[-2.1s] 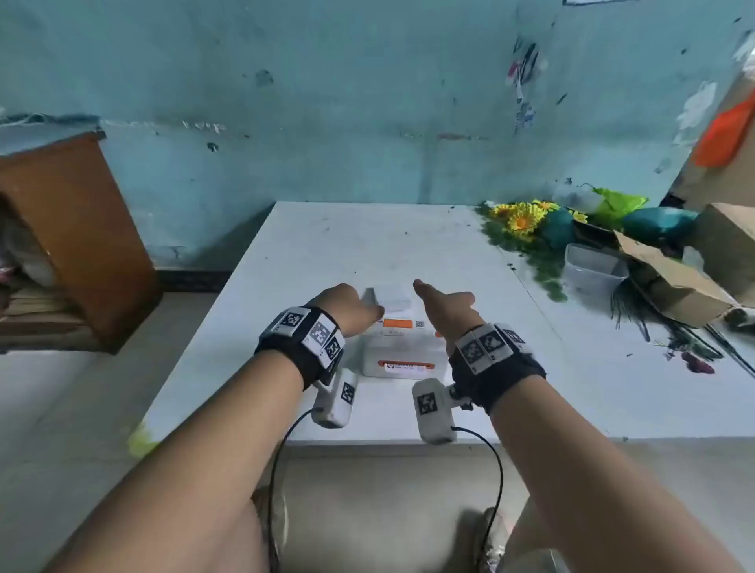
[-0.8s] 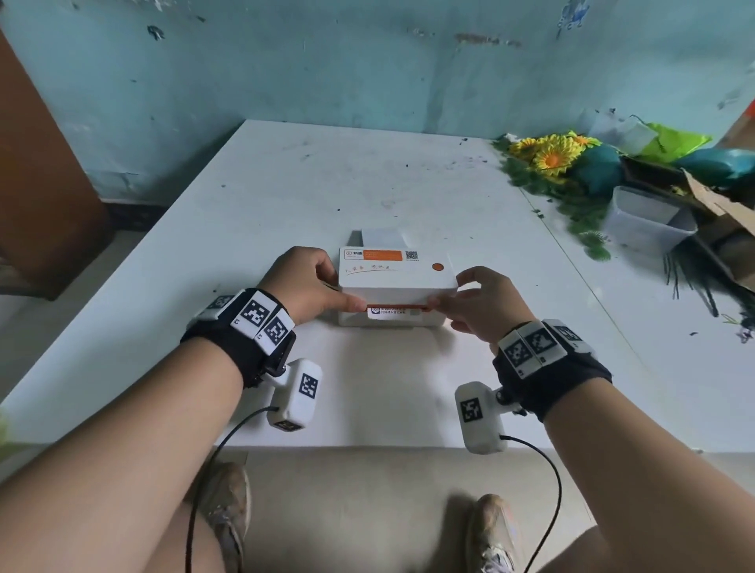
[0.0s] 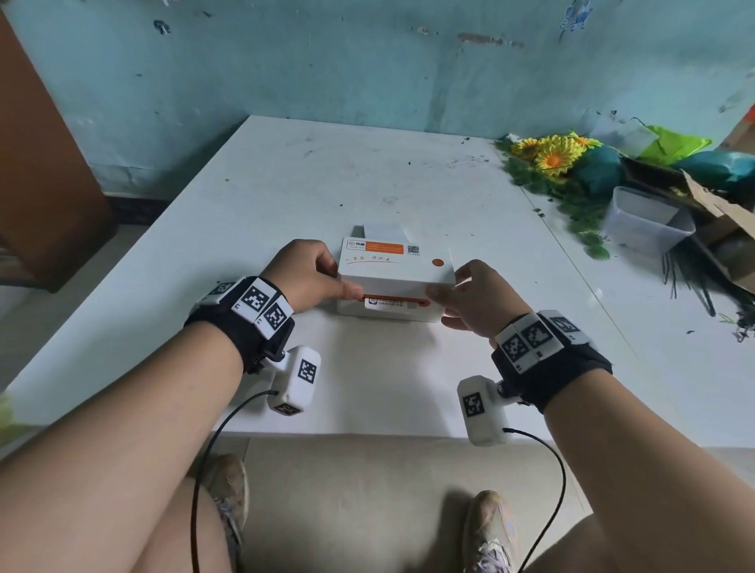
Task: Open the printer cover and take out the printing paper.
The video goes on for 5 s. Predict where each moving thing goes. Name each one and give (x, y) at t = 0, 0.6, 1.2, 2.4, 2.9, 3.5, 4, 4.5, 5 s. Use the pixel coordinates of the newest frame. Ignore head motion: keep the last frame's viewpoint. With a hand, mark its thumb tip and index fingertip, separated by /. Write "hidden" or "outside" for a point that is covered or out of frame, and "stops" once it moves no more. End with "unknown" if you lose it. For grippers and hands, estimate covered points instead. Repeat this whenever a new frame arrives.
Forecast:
white and orange label printer: (394, 278) (393, 278) (394, 278) (410, 288) (421, 296) (420, 297) (419, 297) (418, 300) (406, 294)
printed shipping label: (393, 305) (391, 305) (391, 305) (418, 312) (435, 321) (429, 319) (434, 325) (439, 329) (416, 319)
left hand: (363, 300)/(332, 281) (362, 297)/(334, 280) (358, 296)/(336, 281) (380, 235)/(361, 280) (406, 263)/(393, 284) (376, 269)/(388, 276) (386, 272)/(393, 278) (406, 272)/(402, 283) (378, 250)/(380, 274)
right hand: (425, 286)/(449, 284) (426, 286)/(449, 285) (426, 289)/(449, 286) (460, 245)/(463, 237) (450, 243)/(456, 260) (434, 243)/(459, 267) (436, 242)/(464, 269) (447, 253)/(468, 305) (434, 313)/(461, 320)

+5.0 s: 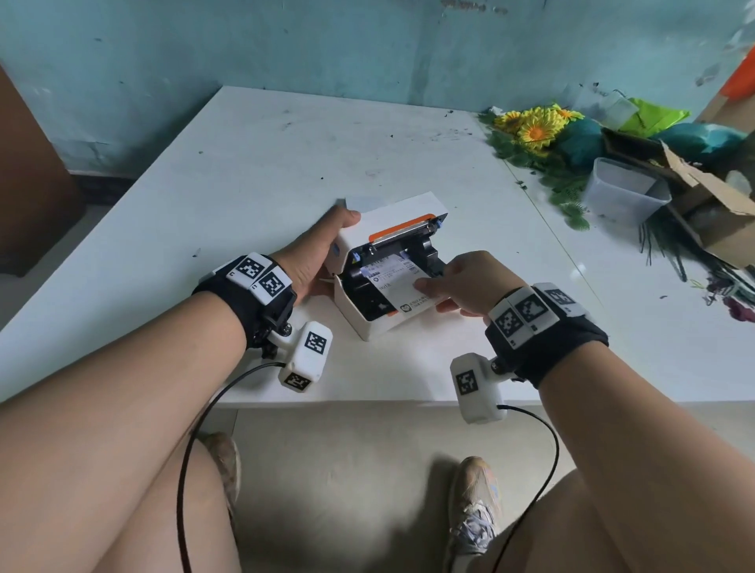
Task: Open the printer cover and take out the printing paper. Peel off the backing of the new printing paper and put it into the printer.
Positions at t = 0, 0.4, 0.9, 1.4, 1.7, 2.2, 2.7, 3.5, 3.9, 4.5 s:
white and orange label printer: (388, 262) (382, 263) (378, 264) (376, 270) (389, 272) (394, 262) (391, 261) (383, 258) (420, 251) (457, 233)
printed shipping label: (398, 281) (393, 286) (390, 294) (446, 246) (484, 207) (485, 212) (496, 258) stops
left hand: (359, 217)/(362, 244) (351, 216)/(358, 246) (355, 212)/(357, 250) (363, 215)/(346, 261) (369, 255)/(360, 231) (357, 265)/(349, 226) (354, 279)/(348, 227) (344, 177)/(342, 232) (351, 212)/(358, 228) (352, 217)/(358, 219)
right hand: (417, 282)/(444, 287) (415, 288)/(427, 292) (405, 271)/(423, 276) (462, 251)/(463, 243) (478, 207)/(471, 243) (474, 220)/(465, 248) (484, 210)/(496, 219) (422, 275)/(428, 253) (462, 269)/(477, 263) (384, 248)/(377, 257)

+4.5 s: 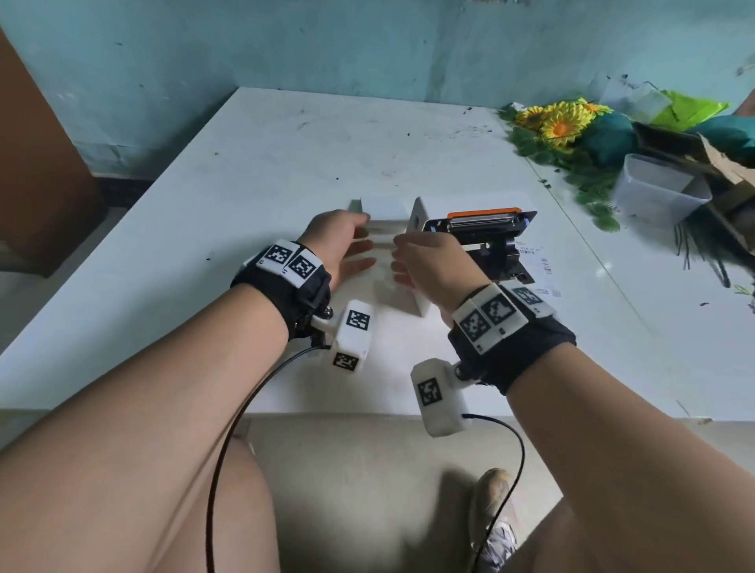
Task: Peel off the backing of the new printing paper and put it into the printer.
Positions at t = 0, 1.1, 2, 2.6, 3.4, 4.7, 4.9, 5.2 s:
white and orange label printer: (479, 242) (479, 242) (479, 242) (479, 242) (479, 242) (494, 260) (469, 276) (437, 289)
blank white folded label paper: (383, 219) (382, 210) (383, 206) (375, 235) (379, 209) (374, 196) (368, 189) (356, 180)
left hand: (368, 219)/(374, 221) (347, 178)/(393, 222) (370, 219)/(362, 215) (370, 217)/(362, 233) (370, 234)/(347, 236) (379, 230)/(355, 212) (361, 244)/(341, 220) (341, 247)/(348, 233)
right hand: (401, 252)/(393, 262) (400, 184)/(398, 222) (392, 218)/(394, 239) (392, 221)/(397, 231) (392, 246)/(399, 253) (506, 266)/(530, 256) (481, 277)/(507, 266) (448, 295)/(477, 282)

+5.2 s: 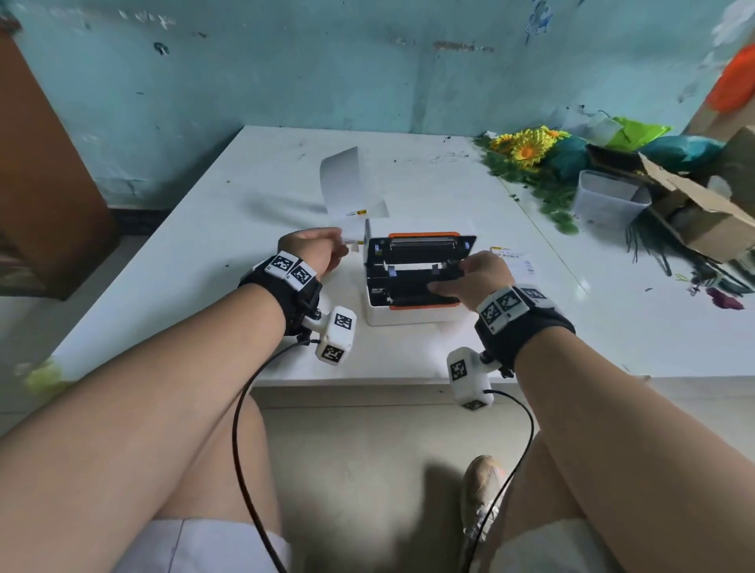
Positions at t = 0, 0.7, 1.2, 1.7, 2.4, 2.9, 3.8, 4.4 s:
white and orange label printer: (416, 272) (373, 265) (377, 267) stops
blank white folded label paper: (350, 193) (370, 194) (380, 201) (380, 211) (385, 203) (377, 204) (377, 204) (383, 204)
left hand: (340, 250)/(345, 237) (328, 214)/(352, 245) (335, 216)/(357, 238) (347, 196)/(363, 222) (352, 213)/(362, 238) stops
right hand: (429, 285)/(454, 275) (371, 277)/(379, 260) (376, 267)/(380, 250) (380, 261)/(389, 249) (437, 192)/(383, 235) (443, 195)/(421, 229) (438, 187)/(434, 219) (433, 198)/(426, 235)

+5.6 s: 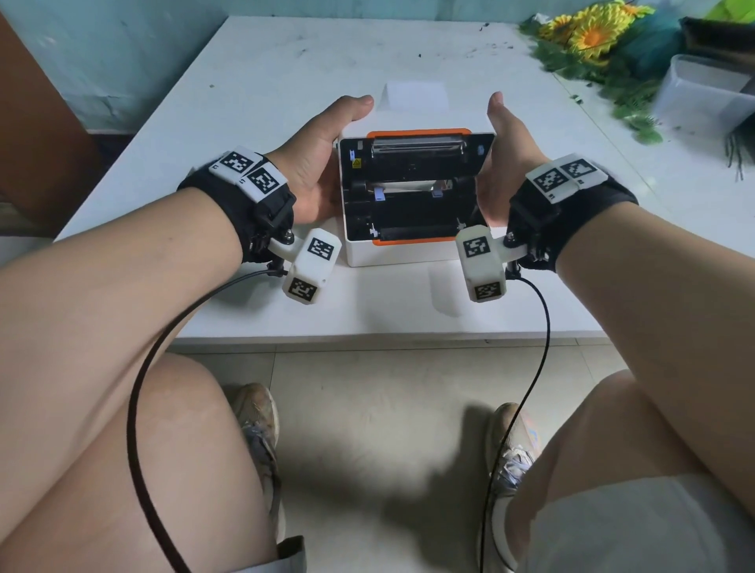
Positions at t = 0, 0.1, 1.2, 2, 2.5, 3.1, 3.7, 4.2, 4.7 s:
white and orange label printer: (413, 193) (413, 193) (413, 193) (413, 193) (413, 193) (413, 193) (414, 163) (417, 169) (400, 146)
blank white folded label paper: (416, 97) (411, 96) (409, 93) (418, 96) (411, 105) (414, 96) (406, 81) (412, 187) (424, 212)
left hand: (376, 111)/(393, 149) (374, 112)/(391, 148) (379, 123)/(394, 164) (373, 113)/(339, 119) (442, 255)/(420, 206) (428, 229)/(416, 218) (411, 231)/(422, 242) (408, 225)/(412, 222) (391, 223)/(418, 217)
right hand: (485, 82)/(460, 157) (487, 83)/(459, 156) (490, 81)/(467, 151) (482, 94)/(446, 171) (480, 93)/(439, 162) (500, 73)/(461, 147) (424, 195)/(438, 194) (420, 216)/(447, 206) (409, 194)/(441, 211)

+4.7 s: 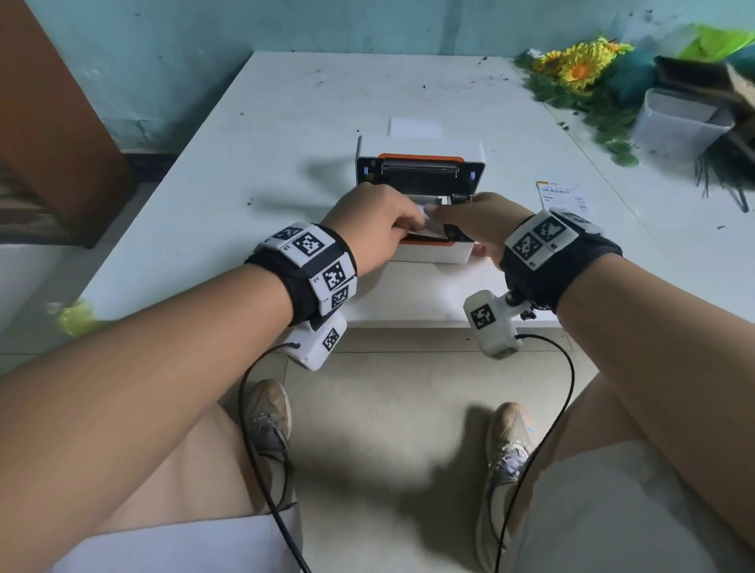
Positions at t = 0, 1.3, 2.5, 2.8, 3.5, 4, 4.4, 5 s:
blank white folded label paper: (427, 221) (404, 201) (407, 195) (408, 204) (408, 209) stops
left hand: (399, 230)/(422, 225) (396, 207)/(363, 200) (391, 211)/(393, 207) (394, 224)/(389, 217) (407, 193)/(384, 210) (392, 204)/(394, 201) (397, 200)/(393, 206) (341, 103)/(360, 140)
right hand: (414, 206)/(441, 221) (423, 194)/(451, 180) (418, 201)/(428, 198) (423, 191)/(428, 203) (437, 182)/(432, 204) (423, 199)/(427, 201) (439, 185)/(444, 207) (472, 111)/(466, 138)

